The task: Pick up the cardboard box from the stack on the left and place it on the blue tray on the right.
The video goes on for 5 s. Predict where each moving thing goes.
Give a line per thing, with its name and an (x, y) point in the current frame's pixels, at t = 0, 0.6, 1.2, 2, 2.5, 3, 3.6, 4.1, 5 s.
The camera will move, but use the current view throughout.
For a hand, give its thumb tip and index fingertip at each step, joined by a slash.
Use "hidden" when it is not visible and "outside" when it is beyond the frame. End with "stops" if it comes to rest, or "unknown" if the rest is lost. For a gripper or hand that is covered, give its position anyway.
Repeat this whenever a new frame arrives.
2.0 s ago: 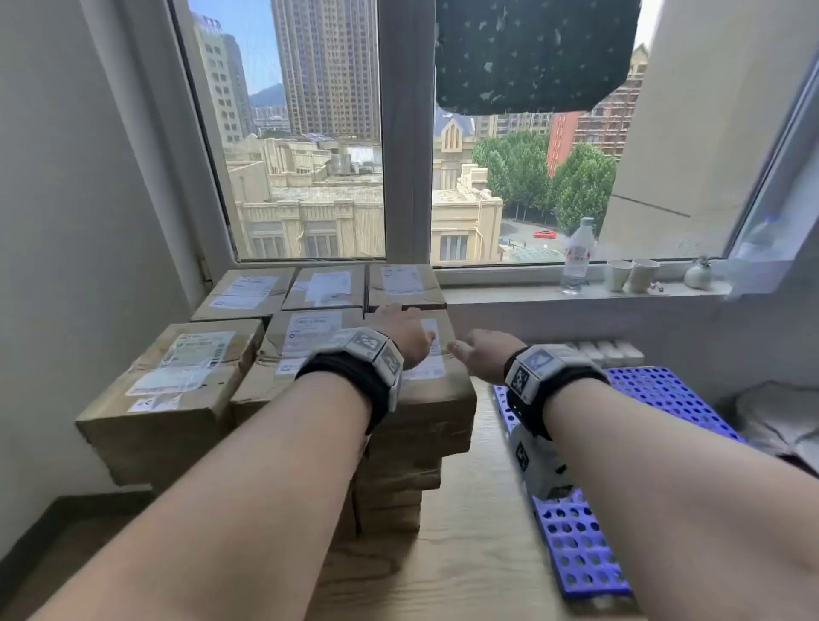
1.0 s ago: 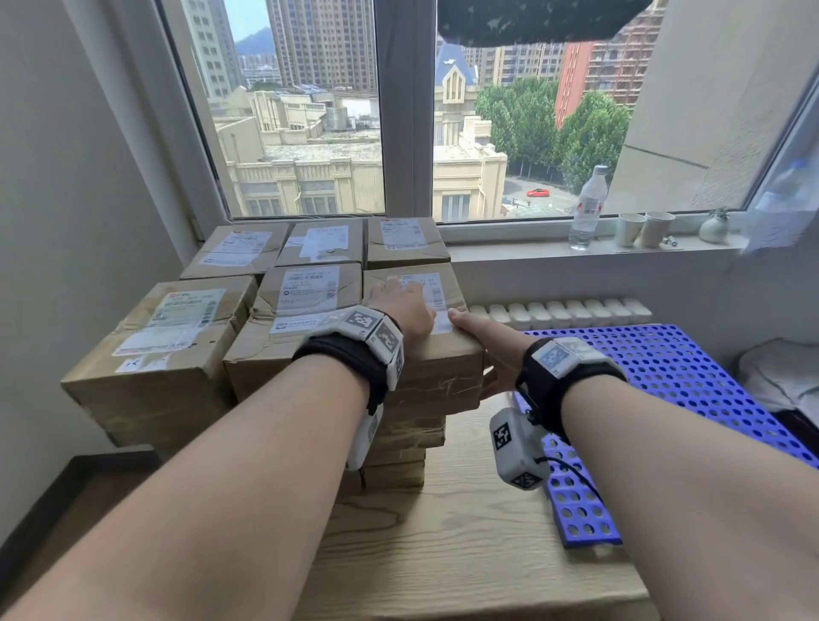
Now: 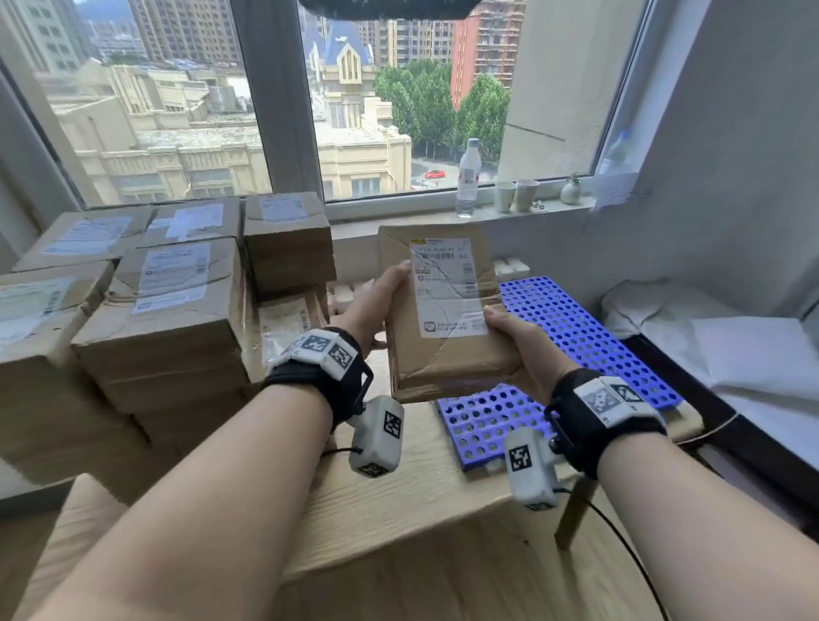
cardboard box with white label: (445, 310) (527, 327) (511, 308) (451, 300) (448, 308) (447, 310) (450, 304) (452, 296) (452, 296)
left hand: (413, 260)/(405, 290) (513, 285)/(494, 299) (483, 289)/(482, 293) (440, 294)/(436, 302) (437, 303)/(428, 310) (438, 302)/(427, 313) (438, 291)/(411, 305) (446, 311)/(431, 301) (433, 327)/(421, 307)
right hand: (480, 310)/(461, 323) (561, 333)/(533, 338) (541, 308)/(525, 318) (468, 285)/(460, 304) (463, 299)/(459, 308) (469, 302)/(467, 314) (471, 293)/(475, 301) (484, 306)/(483, 295) (474, 336)/(467, 323)

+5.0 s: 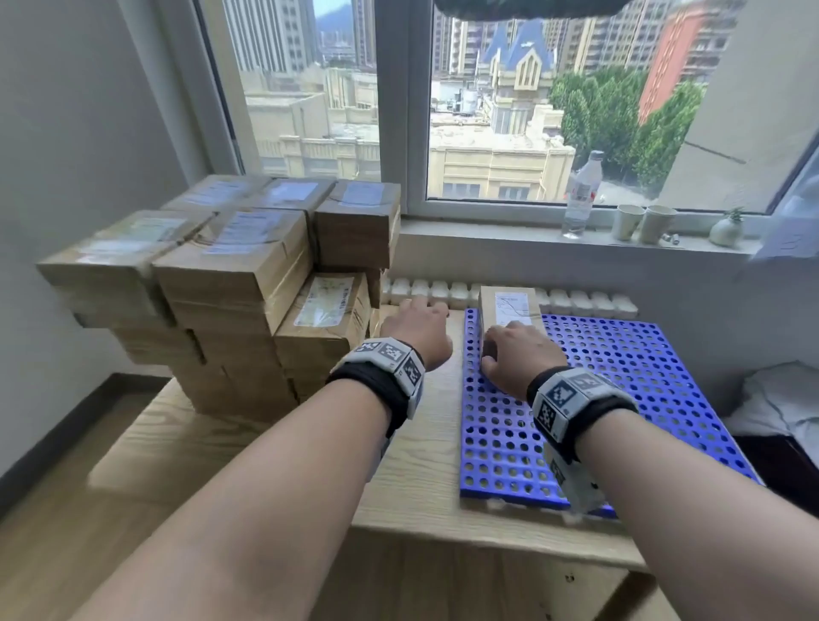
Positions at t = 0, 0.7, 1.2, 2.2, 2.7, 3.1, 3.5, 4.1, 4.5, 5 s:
cardboard box with white label: (237, 269) (237, 269) (261, 262) (285, 220) (333, 224) (411, 246) (525, 297) (646, 341) (660, 322) (606, 291)
left hand: (442, 331)/(442, 309) (225, 240)/(239, 223) (202, 238)/(216, 227) (223, 195)/(197, 170) (288, 216)/(288, 202) (361, 244)/(366, 222) (483, 294)/(491, 272) (604, 332)/(616, 308) (620, 315)/(626, 297) (577, 284)/(578, 277)
right hand: (484, 352)/(487, 338) (293, 254)/(302, 257) (258, 240)/(284, 262) (296, 227)/(313, 216) (346, 210)/(365, 208) (428, 232)/(453, 236) (542, 307)/(552, 294) (679, 356)/(690, 345) (692, 333)/(698, 329) (628, 289)/(626, 296)

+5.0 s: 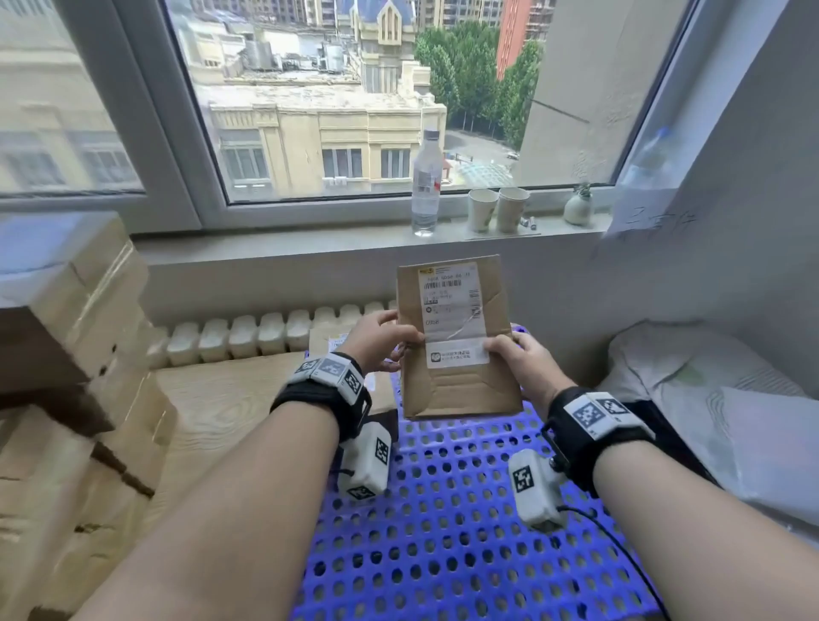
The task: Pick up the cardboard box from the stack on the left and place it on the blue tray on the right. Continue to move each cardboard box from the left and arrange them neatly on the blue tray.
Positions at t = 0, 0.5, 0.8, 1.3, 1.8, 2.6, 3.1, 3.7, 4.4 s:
cardboard box with white label: (457, 338) (440, 355) (435, 369) (434, 369) (434, 368) (424, 353) stops
left hand: (416, 340)/(419, 325) (412, 347)/(391, 326) (404, 366)/(385, 329) (407, 370)/(385, 330) (402, 366)/(394, 337) (377, 391)/(375, 363) (327, 488)/(328, 448) outside/(7, 533) outside
right hand: (480, 339)/(481, 339) (457, 345)/(464, 359) (453, 358)/(459, 365) (462, 357)/(454, 369) (455, 367)/(470, 353) (431, 391)/(437, 372) (391, 492)/(404, 468) (66, 592)/(118, 540) outside

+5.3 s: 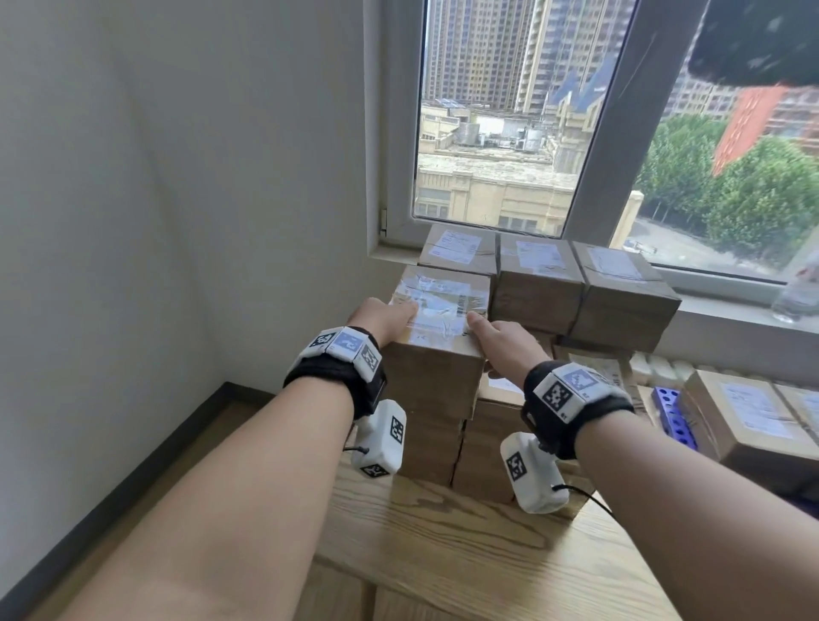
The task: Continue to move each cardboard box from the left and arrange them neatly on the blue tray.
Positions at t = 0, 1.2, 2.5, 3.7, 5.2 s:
taped cardboard box with greenish label: (438, 333) (714, 343) outside outside outside
left hand: (415, 303)/(386, 317) (719, 322)/(640, 312) outside outside outside
right hand: (467, 310)/(468, 347) (794, 353)/(791, 352) outside outside outside

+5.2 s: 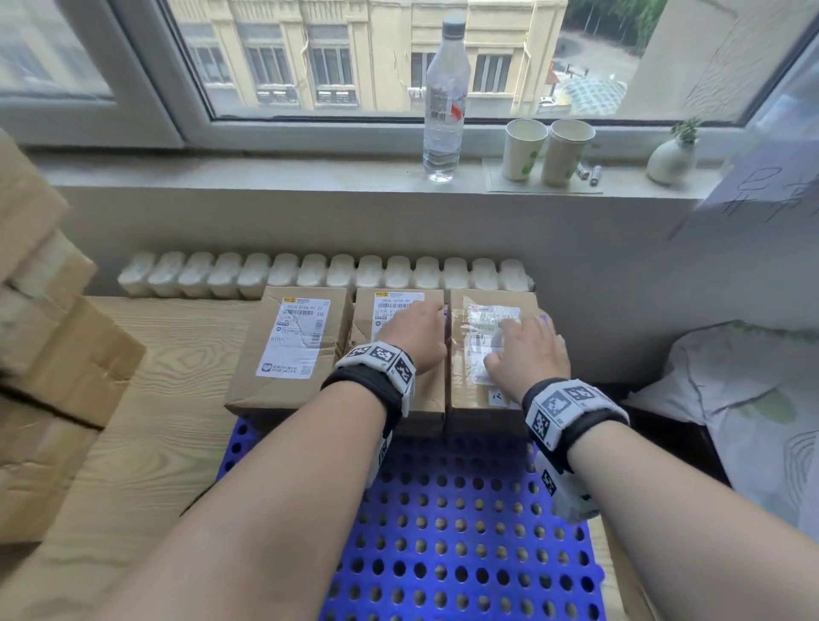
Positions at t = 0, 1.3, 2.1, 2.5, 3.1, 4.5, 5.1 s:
left hand: (439, 339)/(440, 309) outside outside outside outside outside outside
right hand: (497, 348)/(502, 330) outside outside outside outside outside unknown

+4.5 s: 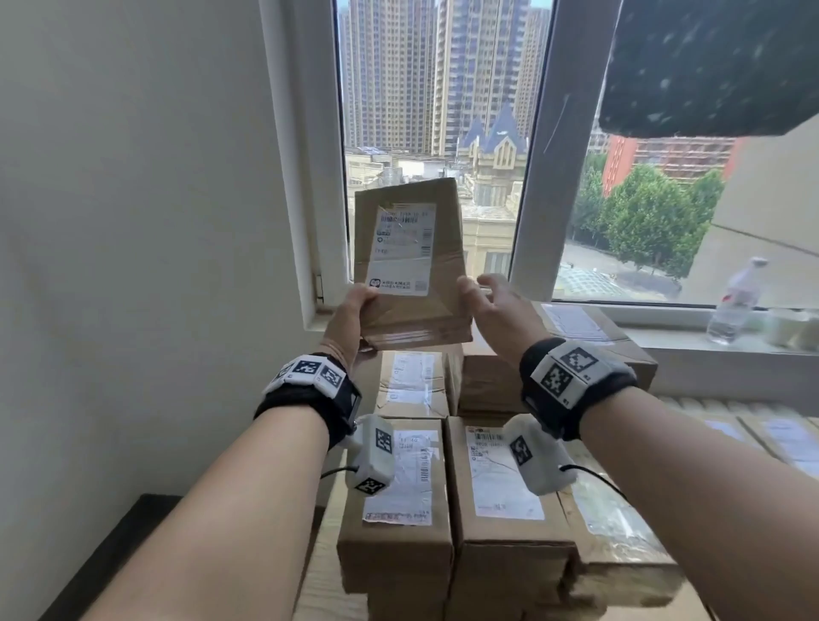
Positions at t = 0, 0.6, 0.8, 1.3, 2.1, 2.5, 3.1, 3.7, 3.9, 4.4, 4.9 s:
cardboard box with white label: (412, 264) (667, 279) (792, 325) outside outside outside outside outside outside outside outside
left hand: (380, 289)/(387, 305) (618, 321)/(620, 319) (770, 345)/(746, 341) outside outside outside (792, 552)/(794, 572) (786, 555)/(785, 574) (797, 545)/(761, 558) (793, 524)/(749, 499) (737, 425)/(712, 411)
right hand: (463, 276)/(477, 278) (725, 304)/(683, 310) outside/(799, 346) outside outside outside outside outside outside outside (798, 441)/(783, 443)

